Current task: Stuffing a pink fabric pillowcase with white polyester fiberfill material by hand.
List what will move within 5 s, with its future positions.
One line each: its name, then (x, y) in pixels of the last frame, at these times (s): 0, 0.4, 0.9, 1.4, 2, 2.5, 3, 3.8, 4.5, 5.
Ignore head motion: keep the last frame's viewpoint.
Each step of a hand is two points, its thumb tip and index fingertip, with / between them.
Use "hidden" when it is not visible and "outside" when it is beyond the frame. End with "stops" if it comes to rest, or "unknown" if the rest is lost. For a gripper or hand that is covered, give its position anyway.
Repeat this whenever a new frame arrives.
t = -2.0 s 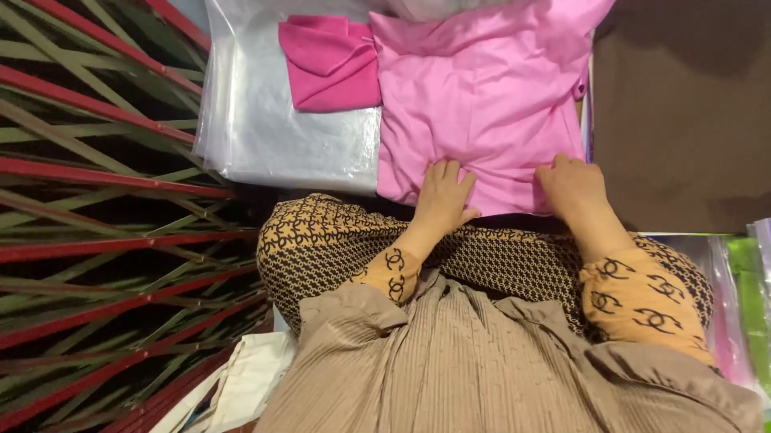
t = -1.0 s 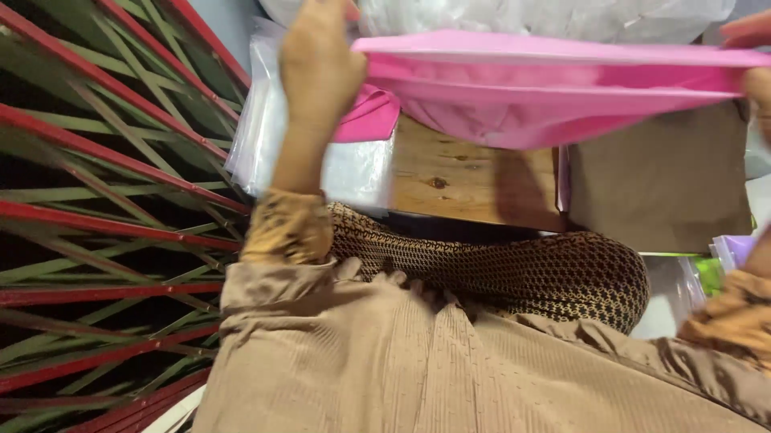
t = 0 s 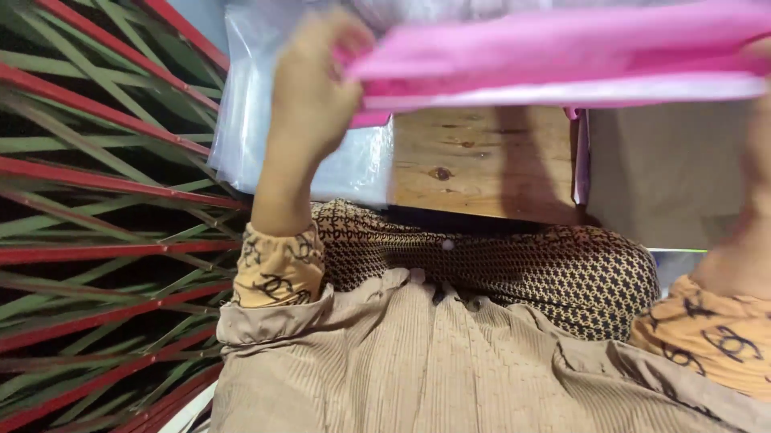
light pink pillowcase: (542, 63) (487, 111) (482, 88) (495, 94) (496, 90) (486, 87) (478, 102) (483, 104) (525, 92) (484, 98)
left hand: (350, 78)/(367, 53) (402, 117)/(406, 119) (383, 62)/(395, 52) (409, 97)/(408, 115) (394, 89)/(408, 56) (373, 50)/(390, 42) (386, 98)/(393, 106) (374, 89)/(386, 89) (375, 112)/(390, 71) (390, 93)/(380, 48)
right hand: (733, 90)/(702, 72) (582, 101)/(582, 67) (586, 99)/(578, 86) (596, 77)/(593, 64) (614, 50)/(612, 40) (590, 77)/(599, 63) (576, 79)/(574, 74) (580, 94)/(565, 86) (661, 87)/(649, 76) (589, 57)/(593, 25)

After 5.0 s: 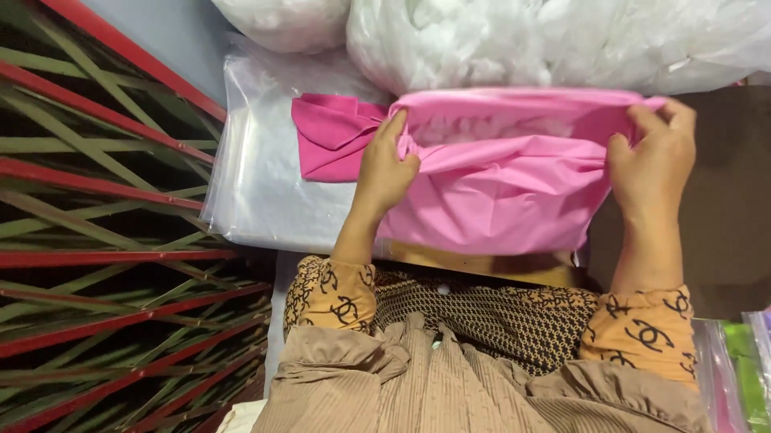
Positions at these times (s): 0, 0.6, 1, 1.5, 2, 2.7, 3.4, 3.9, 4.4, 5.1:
light pink pillowcase: (506, 171) (530, 137) (506, 158) (510, 160) (498, 181) (482, 170) (463, 174) (480, 163) (472, 163) (473, 171)
left hand: (406, 156)/(400, 109) (402, 172)/(398, 95) (399, 202)/(410, 136) (408, 140)/(402, 132) (399, 178)/(418, 158) (419, 203)/(420, 140) (468, 210)/(471, 185) (458, 198)/(468, 161) (467, 211)/(464, 146) (474, 127)/(463, 57)
right hand: (621, 140)/(627, 109) (653, 165)/(691, 87) (598, 195)/(611, 151) (630, 142)/(633, 110) (593, 205)/(608, 156) (555, 206)/(565, 148) (522, 162)/(525, 155) (489, 209)/(490, 149) (473, 187)/(477, 149) (493, 119)/(504, 57)

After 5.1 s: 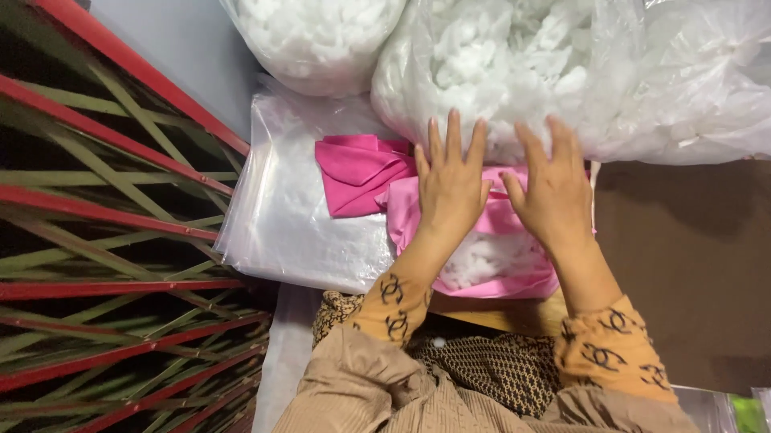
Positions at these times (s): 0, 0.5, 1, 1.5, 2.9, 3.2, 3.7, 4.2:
clump of white fiberfill: hidden (536, 106) (552, 185) (512, 208) (514, 198) (529, 213) (508, 244) (490, 267)
left hand: (486, 185)/(481, 124) (483, 118)/(500, 78) (476, 224)/(476, 171) (481, 256)/(488, 223) (463, 273)/(467, 244) (447, 247)/(456, 232) (466, 263)/(472, 231) (482, 276)/(487, 225)
right hand: (505, 179)/(518, 128) (550, 115)/(541, 94) (575, 213)/(575, 193) (507, 269)/(501, 250) (512, 233)/(512, 221) (550, 253)/(547, 245) (537, 256)/(534, 219) (503, 264)/(490, 241)

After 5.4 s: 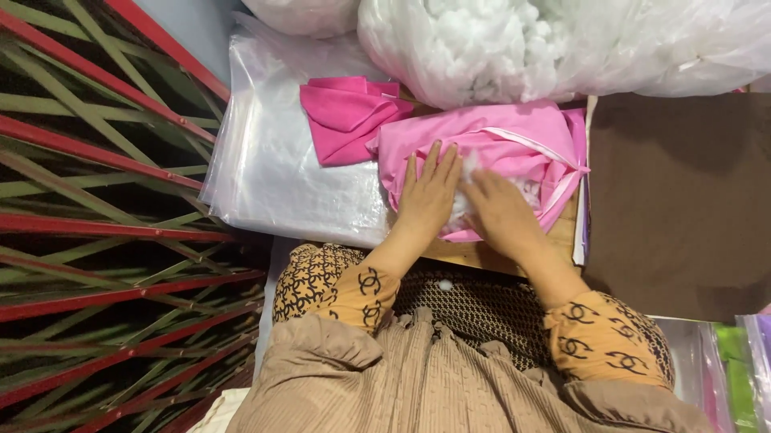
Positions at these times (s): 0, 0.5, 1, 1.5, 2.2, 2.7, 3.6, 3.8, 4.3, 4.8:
light pink pillowcase: (479, 166) (477, 163) (478, 167) (475, 160) (483, 171) (485, 188) (485, 188) (485, 188) (481, 182) (478, 177)
clump of white fiberfill: (472, 190) (490, 190) (478, 199) hidden hidden hidden hidden hidden hidden hidden
clump of white fiberfill: hidden hidden hidden hidden hidden hidden (573, 44) (533, 130) (497, 192) (499, 191)
left hand: (448, 188)/(460, 154) (450, 198)/(457, 154) (462, 199)/(474, 164) (476, 192)/(491, 161) (472, 228)/(471, 171) (485, 95)/(484, 28) (528, 62)/(538, 29) (498, 142)/(507, 124) (444, 186)/(462, 178) (486, 208)/(491, 201)
right hand: (471, 209)/(466, 177) (512, 215)/(504, 167) (491, 206)/(483, 174) (527, 188)/(511, 164) (481, 214)/(478, 179) (510, 95)/(543, 26) (588, 93)/(597, 63) (524, 164)/(553, 106) (531, 213)/(527, 203) (502, 211)/(501, 153)

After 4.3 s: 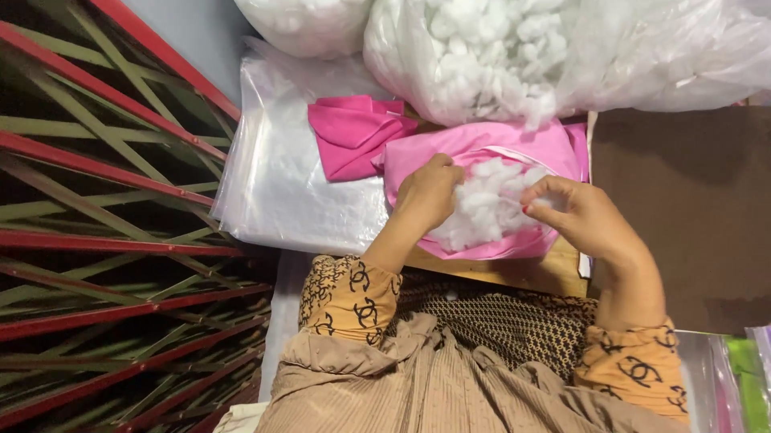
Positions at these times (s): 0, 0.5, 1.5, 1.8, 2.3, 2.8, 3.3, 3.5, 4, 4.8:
left hand: (446, 191)/(463, 183) (487, 211)/(492, 204) (460, 228)/(466, 187) (460, 225)/(462, 189) (462, 228)/(465, 184) (492, 239)/(494, 185) (454, 247)/(485, 185) (463, 197)/(471, 180) (473, 229)/(476, 175) (496, 142)/(500, 102)
right hand: (529, 213)/(526, 204) (501, 213)/(499, 158) (479, 212)/(475, 177) (500, 205)/(487, 179) (472, 219)/(470, 182) (517, 222)/(514, 182) (511, 222)/(503, 188) (482, 216)/(469, 181) (491, 225)/(490, 179) (522, 132)/(532, 96)

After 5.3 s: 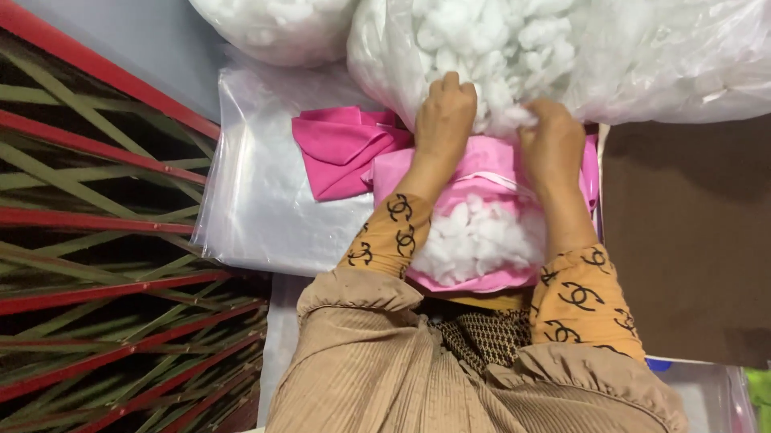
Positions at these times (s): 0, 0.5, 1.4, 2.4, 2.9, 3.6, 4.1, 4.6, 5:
clump of white fiberfill: (504, 114) (533, 159) (517, 231) hidden hidden hidden hidden hidden hidden
left hand: (458, 96)/(462, 95) (501, 168)/(505, 153) (476, 215)/(479, 210) (473, 249)/(470, 205) (467, 265)/(463, 217) (484, 281)/(485, 201) (485, 270)/(482, 220) (477, 249)/(477, 215) (399, 219)/(394, 211)
right hand: (529, 131)/(529, 108) (554, 186)/(558, 158) (539, 235)/(532, 212) (479, 244)/(471, 208) (489, 260)/(482, 222) (499, 269)/(485, 218) (523, 248)/(525, 232) (486, 249)/(480, 216) (587, 248)/(589, 214)

